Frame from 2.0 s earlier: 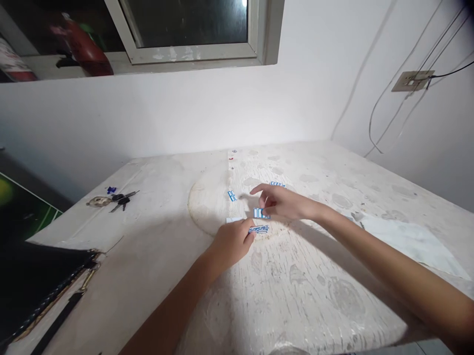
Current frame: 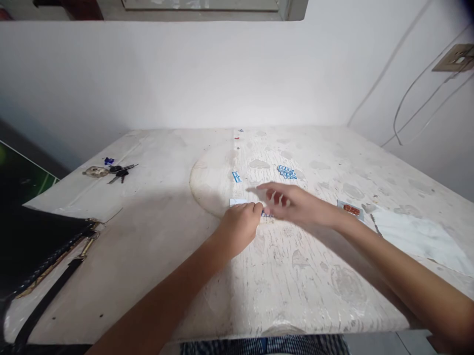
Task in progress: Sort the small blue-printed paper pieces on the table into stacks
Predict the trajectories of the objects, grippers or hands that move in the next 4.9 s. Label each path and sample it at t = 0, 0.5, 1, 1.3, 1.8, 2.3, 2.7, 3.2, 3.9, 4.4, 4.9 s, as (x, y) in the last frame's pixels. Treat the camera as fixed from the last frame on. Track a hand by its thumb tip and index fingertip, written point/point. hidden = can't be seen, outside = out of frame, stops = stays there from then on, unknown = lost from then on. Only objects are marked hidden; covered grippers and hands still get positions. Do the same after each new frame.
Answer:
stack of blue-printed paper pieces: (267, 213) (266, 213) (265, 210) (266, 213) (261, 211) (265, 210) (269, 210) (289, 228) (260, 201) (260, 191) (270, 201)
blue-printed paper piece: (236, 177) (236, 176) (263, 181) (273, 206) (264, 208) hidden hidden hidden hidden hidden hidden
blue-printed paper piece: (236, 202) (236, 202) (236, 202) (236, 202) (236, 202) (236, 202) (236, 202) (234, 203) (278, 197) (284, 189) (275, 197)
left hand: (251, 217)/(257, 220) (249, 219)/(255, 222) (257, 214)/(256, 217) (258, 213)/(257, 216) (254, 217)/(255, 219) (257, 212)/(255, 220) (260, 217)/(259, 226) (274, 230)/(272, 237) (255, 205)/(252, 212) (267, 196)/(259, 202) (278, 205)/(274, 210)
right hand: (268, 207)/(255, 192) (240, 183)/(227, 174) (265, 183)/(260, 182) (276, 203)/(276, 203) (268, 211)/(276, 215) (271, 213)/(269, 206) (274, 200)/(272, 204) (242, 205)/(241, 208) (278, 196)/(273, 198) (289, 189)/(286, 181) (278, 200)/(274, 194)

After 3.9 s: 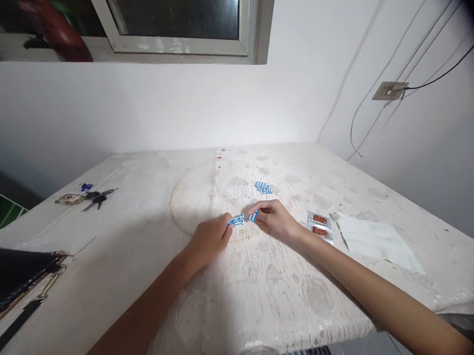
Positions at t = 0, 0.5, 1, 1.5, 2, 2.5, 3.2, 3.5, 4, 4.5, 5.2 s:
stack of blue-printed paper pieces: (236, 220) (234, 212) (242, 220) (246, 220) (241, 226) (240, 226) (224, 212) (224, 214) stops
left hand: (231, 225)/(229, 232) (238, 216)/(234, 221) (247, 224)/(247, 228) (239, 222)/(240, 233) (234, 222)/(232, 234) (236, 228)/(234, 235) (226, 218)/(231, 216) (228, 221)/(230, 222) (230, 223)/(232, 221) stops
right hand: (251, 214)/(248, 217) (256, 208)/(254, 201) (249, 219)/(246, 213) (243, 225)/(244, 220) (245, 230)/(235, 224) (245, 228)/(240, 228) (260, 191)/(259, 186) (262, 196)/(256, 188) (268, 201)/(261, 191) (265, 198)/(260, 190) (264, 198)/(262, 189)

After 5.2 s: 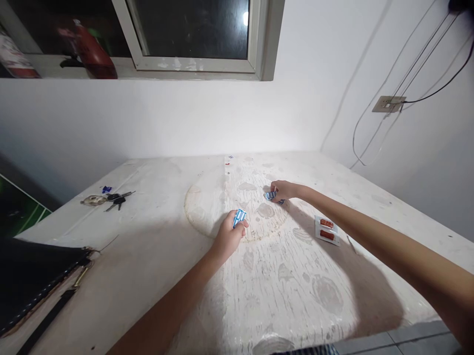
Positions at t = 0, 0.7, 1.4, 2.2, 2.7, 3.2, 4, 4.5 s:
stack of blue-printed paper pieces: (239, 218) (239, 218) (239, 218) (239, 216) (240, 215) (236, 213) (202, 196) (219, 209)
small pile of blue-printed paper pieces: (272, 196) (272, 197) (272, 196) (270, 196) (283, 192) (299, 187) (299, 193) (290, 199)
left hand: (243, 225)/(245, 222) (244, 224)/(245, 221) (243, 225)/(245, 225) (245, 221)/(245, 223) (248, 220)/(246, 222) (243, 214)/(241, 212) (208, 193)/(205, 195) (226, 205)/(227, 202)
right hand: (274, 202)/(270, 194) (273, 202)/(271, 193) (273, 202)/(272, 193) (273, 198)/(264, 192) (273, 203)/(264, 195) (297, 188)/(294, 183) (295, 185)/(290, 177) (289, 188)/(282, 188)

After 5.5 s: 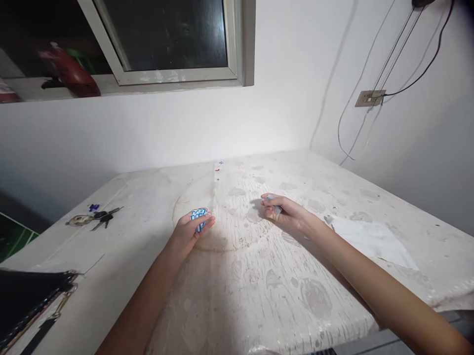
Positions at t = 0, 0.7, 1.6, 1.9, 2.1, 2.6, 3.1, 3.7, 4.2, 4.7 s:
stack of blue-printed paper pieces: (198, 218) (207, 147) (224, 218) (226, 217) (229, 216) stops
small pile of blue-printed paper pieces: (275, 210) (244, 157) (241, 217) (244, 209) (248, 209) hidden hidden hidden hidden hidden
left hand: (210, 214)/(208, 211) (216, 154)/(218, 143) (231, 230)/(227, 206) (219, 211)/(223, 198) (219, 209)/(217, 195) (227, 213)/(227, 199) (210, 200)/(207, 182) (227, 219)/(225, 199) (225, 216)/(220, 194) (216, 210)/(221, 199)
right hand: (266, 204)/(267, 198) (235, 157)/(231, 152) (232, 228)/(225, 211) (244, 208)/(236, 198) (247, 198)/(244, 191) (238, 211)/(228, 202) (252, 200)/(243, 203) (239, 213)/(229, 209) (234, 219)/(228, 208) (244, 202)/(236, 196)

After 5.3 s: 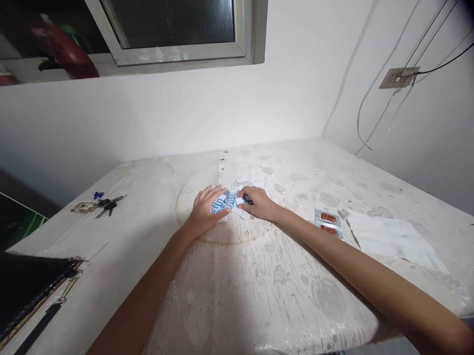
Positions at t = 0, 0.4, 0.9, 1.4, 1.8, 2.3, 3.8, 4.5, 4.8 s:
stack of blue-printed paper pieces: (229, 202) (240, 203) (231, 199) (242, 200) (236, 198) (244, 199) (239, 198) (237, 203) (238, 205)
left hand: (229, 210)/(228, 191) (228, 206)/(236, 194) (221, 194)/(219, 184) (237, 210)/(236, 193) (232, 205)/(234, 186) (228, 196)/(226, 183) (233, 192)/(217, 167) (232, 206)/(230, 179) (237, 214)/(238, 190)
right hand: (241, 205)/(239, 199) (250, 186)/(244, 179) (248, 193)/(241, 190) (241, 201)/(241, 187) (241, 204)/(234, 194) (256, 169)/(247, 171) (246, 181)/(245, 173) (248, 214)/(233, 201) (245, 204)/(234, 191)

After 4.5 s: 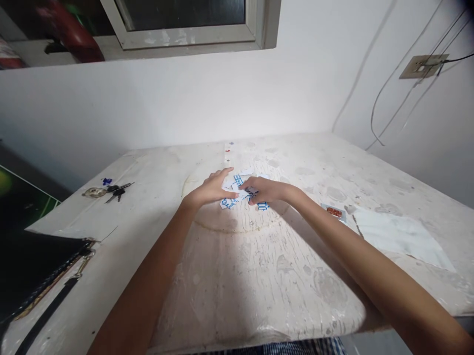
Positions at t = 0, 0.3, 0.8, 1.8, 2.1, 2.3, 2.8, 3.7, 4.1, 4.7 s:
left hand: (237, 196)/(235, 169) (241, 204)/(242, 181) (229, 181)/(230, 162) (235, 176)/(228, 157) (240, 187)/(231, 164) (242, 199)/(239, 170) (239, 183)/(235, 165) (234, 177)/(235, 172) (238, 206)/(239, 193) (233, 177)/(235, 172)
right hand: (252, 205)/(238, 191) (249, 194)/(239, 182) (249, 186)/(246, 180) (246, 199)/(240, 181) (256, 185)/(242, 183) (259, 177)/(249, 171) (236, 193)/(233, 175) (250, 163)/(245, 166) (251, 207)/(241, 188) (257, 179)/(246, 172)

